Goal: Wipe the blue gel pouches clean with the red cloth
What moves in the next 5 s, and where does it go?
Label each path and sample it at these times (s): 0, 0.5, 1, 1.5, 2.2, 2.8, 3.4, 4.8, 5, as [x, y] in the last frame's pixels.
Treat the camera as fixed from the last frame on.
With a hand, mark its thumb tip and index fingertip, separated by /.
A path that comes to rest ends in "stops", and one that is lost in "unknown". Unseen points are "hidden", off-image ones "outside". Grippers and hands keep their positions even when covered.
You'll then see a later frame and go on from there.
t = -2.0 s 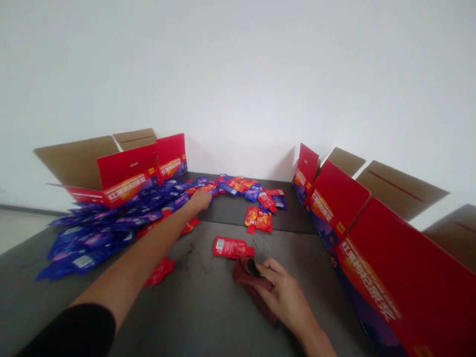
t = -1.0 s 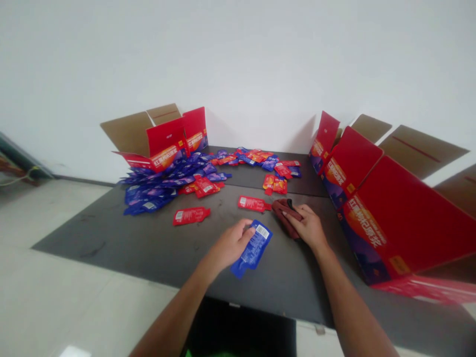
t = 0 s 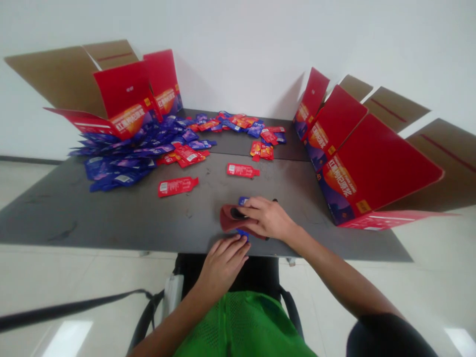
red cloth: [235, 218] [232, 214] [229, 224] [226, 227] [241, 205] [244, 191] [239, 198] [237, 216] [244, 192]
blue gel pouch: [243, 217] [242, 225] [246, 208] [247, 207] [245, 222] [246, 217] [246, 222] [243, 226] [246, 218]
right hand: [243, 221]/[237, 211] [241, 219]/[235, 208] [239, 226]/[233, 215] [235, 231]/[230, 220] [244, 208]/[241, 198] [245, 197]/[243, 187] [244, 202]/[241, 191] [241, 219]/[237, 210] [246, 195]/[244, 185]

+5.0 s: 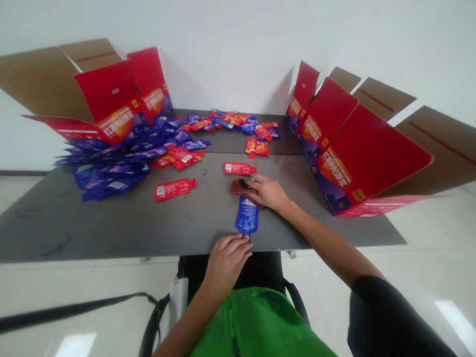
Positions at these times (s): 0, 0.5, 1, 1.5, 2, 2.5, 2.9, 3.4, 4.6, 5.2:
red cloth: [243, 189] [241, 196] [274, 178] [278, 177] [274, 181] [241, 203] [232, 221] [229, 224] [231, 222] [271, 175]
blue gel pouch: [247, 215] [248, 216] [251, 215] [254, 204] [252, 218] [246, 220] [249, 204] [249, 203] [250, 203] [250, 212]
left hand: [250, 253]/[253, 244] [250, 252]/[254, 244] [264, 236]/[251, 214] [245, 214]/[247, 201] [255, 255]/[256, 235] [248, 253]/[252, 242] [248, 252]/[252, 242] [248, 252]/[252, 242] [248, 251]/[252, 242] [252, 224]/[241, 205]
right hand: [246, 193]/[243, 183] [244, 200]/[241, 191] [276, 179]/[275, 175] [280, 177]/[278, 172] [274, 179]/[273, 177] [244, 207]/[241, 197] [240, 223]/[234, 213] [237, 226]/[230, 216] [238, 224]/[233, 213] [273, 177]/[272, 170]

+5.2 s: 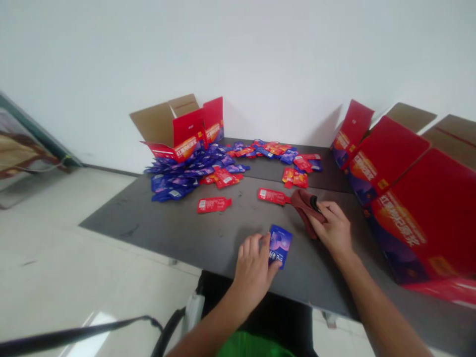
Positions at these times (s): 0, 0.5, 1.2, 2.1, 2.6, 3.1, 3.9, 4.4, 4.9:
red cloth: [307, 210] [313, 211] [309, 214] hidden hidden hidden [297, 221] stops
blue gel pouch: [279, 246] [281, 242] [151, 175] [142, 179] [153, 187] [152, 188] [153, 192] stops
blue gel pouch: [237, 169] [237, 169] [237, 169] [237, 169] [237, 169] [237, 169] [237, 169] [237, 169] [248, 167]
left hand: [279, 260]/[271, 235] [284, 254]/[275, 245] [159, 177]/[161, 175] [135, 191]/[140, 182] [153, 193]/[155, 189] [156, 199]/[158, 190] [256, 180]/[254, 183] [245, 171]/[242, 167] [249, 171]/[246, 166]

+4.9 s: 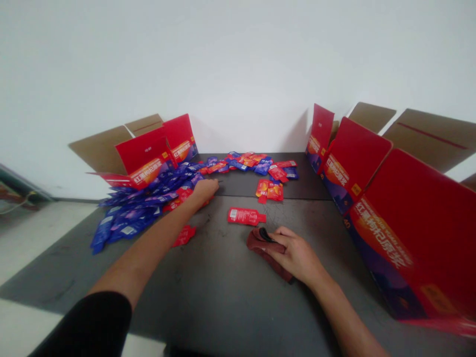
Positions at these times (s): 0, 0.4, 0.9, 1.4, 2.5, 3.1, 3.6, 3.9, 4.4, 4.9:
red cloth: [267, 250] [270, 245] [278, 237] [280, 239] [216, 297] [212, 305] [204, 308] [237, 251] [233, 260] [225, 275]
blue gel pouch: [219, 184] [236, 187] [235, 286] [238, 290] [241, 265] [242, 270] [244, 271] [237, 289] [236, 294] [234, 300]
left hand: [219, 188]/[217, 184] [230, 177]/[230, 180] [238, 260]/[239, 267] [235, 346]/[239, 308] outside/[234, 329] outside/[233, 331] outside/[231, 334] outside/[233, 328] stops
right hand: [267, 247]/[261, 241] [268, 241]/[264, 234] [277, 236]/[275, 224] [276, 238]/[276, 230] [226, 295]/[221, 277] [219, 306]/[217, 286] [213, 309]/[212, 288] [237, 257]/[237, 242] [235, 265]/[235, 249] [228, 282]/[227, 265]

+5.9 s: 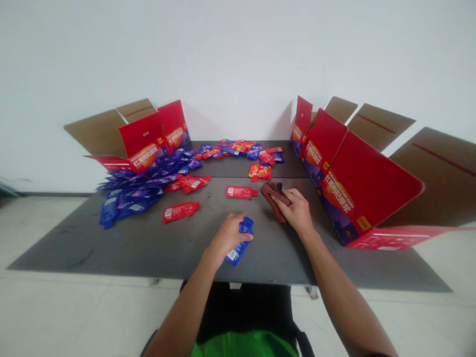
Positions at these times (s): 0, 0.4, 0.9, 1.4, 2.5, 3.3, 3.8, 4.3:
red cloth: [275, 197] [276, 199] [261, 208] [262, 219] [263, 218] [228, 243] [246, 223] [283, 215]
blue gel pouch: [240, 241] [252, 234] [252, 245] [250, 245] [250, 245] [255, 233] [245, 249] [250, 246]
left hand: [250, 235]/[246, 214] [250, 249]/[251, 252] [239, 288]/[244, 270] [236, 285]/[242, 275] [236, 282]/[241, 276] [235, 281]/[242, 276] [235, 281]/[242, 276] [240, 280]/[243, 271]
right hand: [276, 198]/[275, 193] [276, 198]/[276, 192] [262, 212]/[261, 204] [261, 224]/[261, 214] [263, 221]/[263, 211] [238, 245]/[235, 232] [253, 229]/[253, 218] [281, 214]/[285, 206]

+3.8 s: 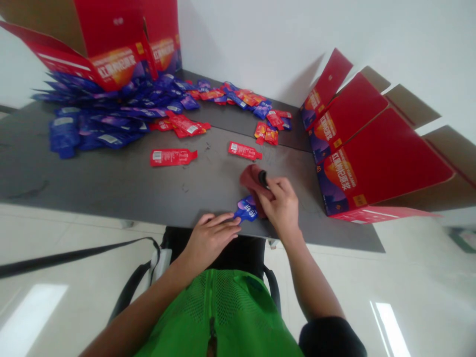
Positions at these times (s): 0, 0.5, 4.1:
red cloth: [254, 183] [288, 182] [287, 190]
blue gel pouch: [248, 207] [254, 205] [59, 149]
left hand: [235, 234]/[242, 230] [242, 233]/[244, 226] [50, 142]/[55, 145]
right hand: [261, 190]/[261, 179] [289, 181]/[292, 174] [288, 188]/[292, 184]

